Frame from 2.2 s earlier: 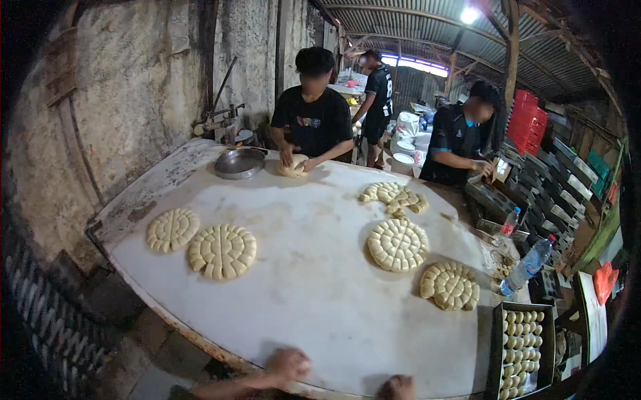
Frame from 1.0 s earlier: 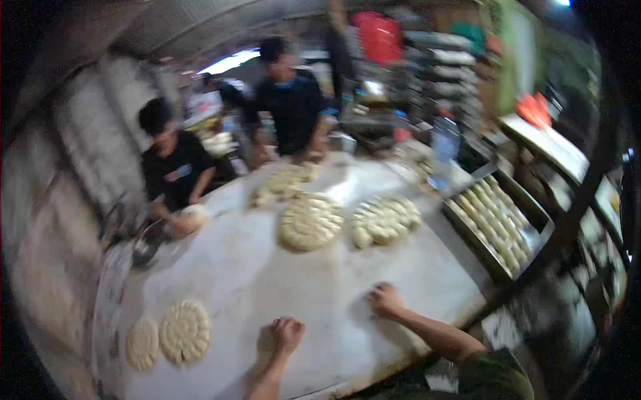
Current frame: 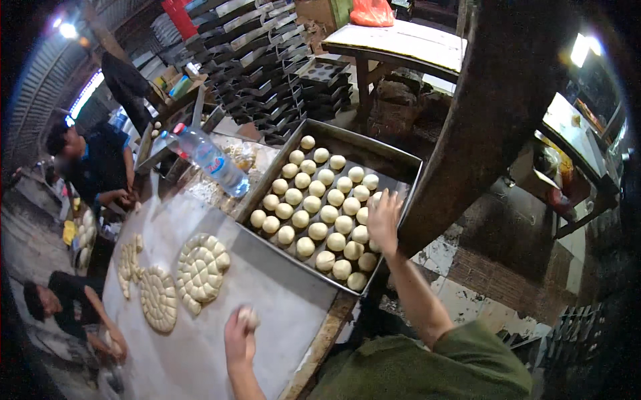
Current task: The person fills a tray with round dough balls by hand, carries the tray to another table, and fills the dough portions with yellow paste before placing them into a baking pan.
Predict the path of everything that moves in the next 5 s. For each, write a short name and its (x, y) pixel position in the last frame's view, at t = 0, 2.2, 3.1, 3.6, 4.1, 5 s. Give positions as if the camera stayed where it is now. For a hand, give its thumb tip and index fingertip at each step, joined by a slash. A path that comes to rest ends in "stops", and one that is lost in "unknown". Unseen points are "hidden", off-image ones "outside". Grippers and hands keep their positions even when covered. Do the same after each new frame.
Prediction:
small dough ball: hidden (307, 334) (264, 349) (393, 187) (390, 186) hidden
small dough ball: hidden outside (242, 367) (229, 378) (343, 211) hidden
left hand: (245, 313)/(245, 302) (255, 395)/(253, 398) (250, 362)/(247, 362) (231, 370)/(228, 368) (351, 216)/(344, 196) (263, 267)/(263, 265)
right hand: (372, 199)/(387, 189) (305, 340)/(294, 332) (268, 346)/(264, 338) (396, 196)/(398, 191) (367, 280)/(370, 263) (327, 323)/(320, 315)

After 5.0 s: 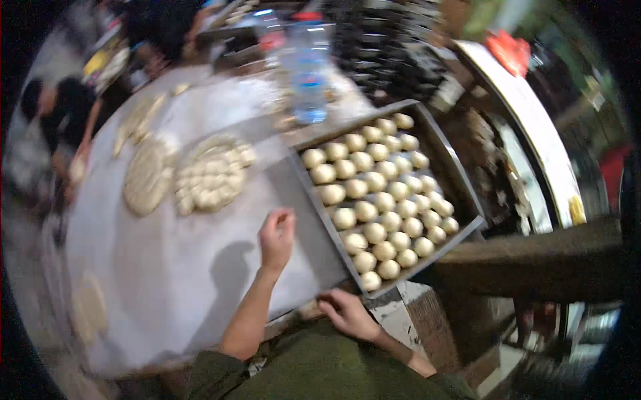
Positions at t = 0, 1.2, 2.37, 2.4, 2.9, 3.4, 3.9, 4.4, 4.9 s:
small dough ball: hidden (247, 315) (208, 285) (212, 295) (238, 304) (418, 129) stops
small dough ball: hidden (256, 327) (165, 306) (170, 311) (152, 303) (221, 307) (432, 143) (425, 149) (425, 149)
left hand: (290, 214)/(289, 210) (256, 328)/(248, 315) (172, 304)/(168, 305) (181, 306)/(177, 306) (159, 301)/(156, 298) (220, 314)/(219, 301) (433, 150)/(435, 133) (213, 267)/(204, 260) (192, 314)/(181, 309)
right hand: (321, 306)/(319, 294) (245, 299)/(247, 295) (214, 289)/(211, 278) (207, 299)/(203, 289) (240, 314)/(232, 306) (419, 122)/(426, 125) (390, 239)/(406, 220) (273, 271)/(274, 260) (236, 167)/(254, 165)

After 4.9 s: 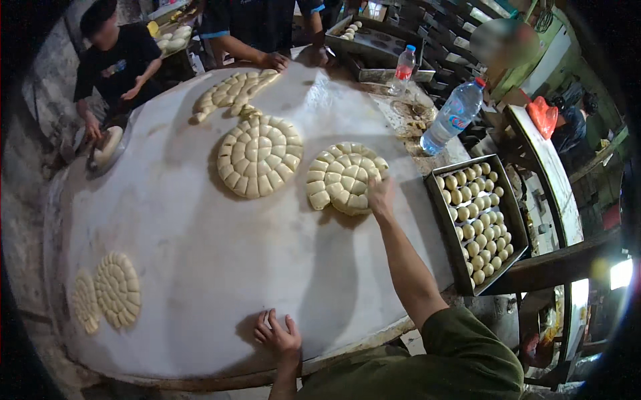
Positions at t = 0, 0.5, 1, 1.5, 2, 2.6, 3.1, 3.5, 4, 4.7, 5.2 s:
small dough ball: hidden (408, 292) (405, 274) (357, 322) (349, 281) (317, 317) (344, 314) (506, 205) stops
small dough ball: hidden hidden (270, 358) (253, 357) (226, 307) (253, 323) (243, 303) (276, 326) (511, 215) (505, 222) (505, 222)
left hand: (286, 316)/(272, 310) (365, 317)/(358, 308) (281, 355)/(272, 349) (266, 349)/(261, 343) (239, 297)/(231, 295) (266, 317)/(261, 316) (254, 302)/(250, 299) (282, 324)/(277, 315) (512, 222)/(517, 208) (313, 311)/(299, 302) (333, 287)/(328, 280)
right hand: (370, 174)/(380, 176) (413, 283)/(412, 282) (401, 265)/(407, 255) (345, 323)/(340, 313) (327, 287)/(330, 269) (309, 320)/(305, 312) (343, 327)/(340, 317) (507, 201)/(509, 203) (492, 271)/(501, 262) (388, 251)/(396, 240) (354, 226)/(359, 219)

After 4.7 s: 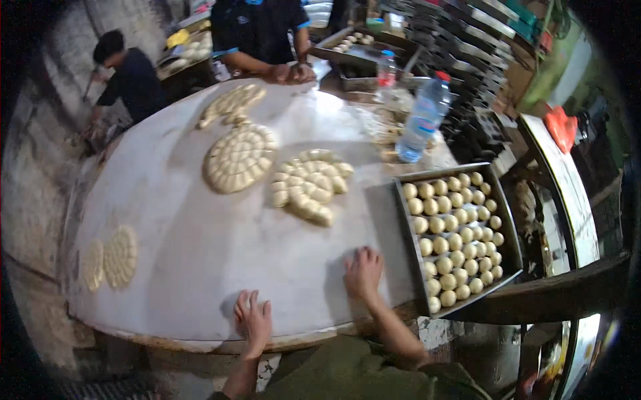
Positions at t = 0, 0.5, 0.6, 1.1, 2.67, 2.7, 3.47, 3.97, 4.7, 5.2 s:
metal tray of dough balls: (456, 238) (456, 238) (456, 238) (456, 238) (456, 238) (456, 238) (456, 238) (456, 238) (456, 238) (466, 230)
small dough ball: hidden (298, 248) (298, 268) (301, 354) (267, 279) (258, 287) (351, 375) (531, 261) (523, 274) hidden
small dough ball: hidden hidden hidden (274, 334) (210, 278) (216, 289) (192, 291) (464, 235) hidden hidden
left hand: (267, 302)/(256, 292) (283, 281)/(279, 274) (299, 268)/(296, 260) (271, 320)/(271, 321) (220, 284)/(217, 280) (228, 287)/(225, 284) (200, 282)/(195, 280) (466, 245)/(469, 223) (436, 273)/(438, 262) (305, 345)/(299, 340)
right hand: (349, 258)/(359, 248) (319, 230)/(326, 223) (320, 255)/(324, 256) (308, 340)/(306, 331) (273, 281)/(275, 271) (263, 281)/(267, 272) (354, 371)/(353, 359) (519, 262)/(521, 254) (455, 336)/(457, 338) (457, 275)/(469, 279)

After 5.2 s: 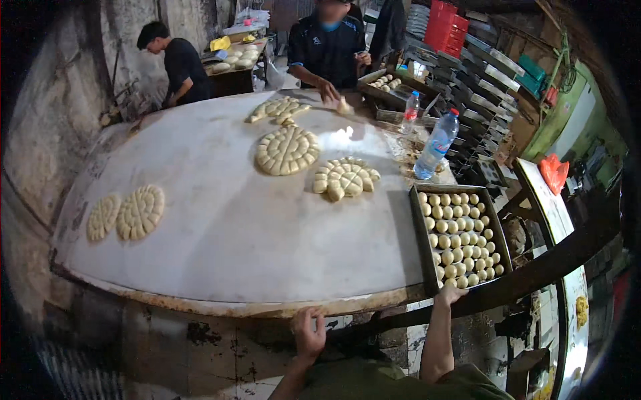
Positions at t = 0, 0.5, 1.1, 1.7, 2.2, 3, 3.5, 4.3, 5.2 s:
metal tray of dough balls: (461, 238) (431, 241) (431, 242) (429, 233) (429, 233) (429, 233) (429, 233) (429, 233) (487, 178)
metal tray of dough balls: (396, 116) (396, 116) (396, 116) (396, 116) (396, 58) (356, 103) (375, 219) (422, 248) (397, 252)
left hand: (320, 317)/(315, 311) (347, 302)/(346, 293) (326, 279)/(323, 271) (278, 264)/(272, 258) (282, 262)/(276, 253) (281, 253)/(271, 247) (250, 185)/(263, 182) (395, 170)/(392, 170) (401, 164)/(398, 168)
right hand: (452, 277)/(463, 282) (430, 289)/(446, 294) (428, 263)/(442, 257) (403, 160)/(401, 159) (409, 80)/(406, 91) (407, 93)/(404, 92) (465, 258)/(462, 250) (439, 308)/(430, 322) (425, 335)/(422, 341)

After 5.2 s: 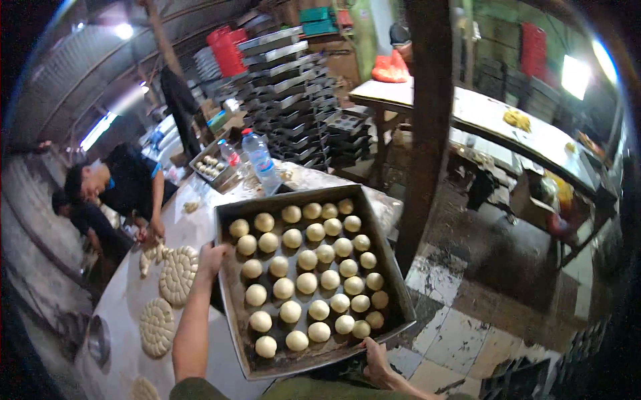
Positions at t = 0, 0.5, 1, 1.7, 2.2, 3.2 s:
metal tray of dough balls: (291, 190) (285, 135) hidden hidden (316, 57) hidden
metal tray of dough balls: (309, 278) (313, 237) (326, 267) (370, 159) (349, 71) (325, 61)
left hand: (226, 244)/(228, 246) (212, 205)/(212, 218) (255, 241)/(255, 247) (314, 165)/(313, 173) (305, 86)/(306, 91) (301, 61)/(299, 67)
right hand: (365, 340)/(367, 345) (417, 325)/(406, 326) (422, 331)/(418, 331) (429, 182)/(430, 188) (395, 77)/(396, 80) (356, 61)/(355, 68)

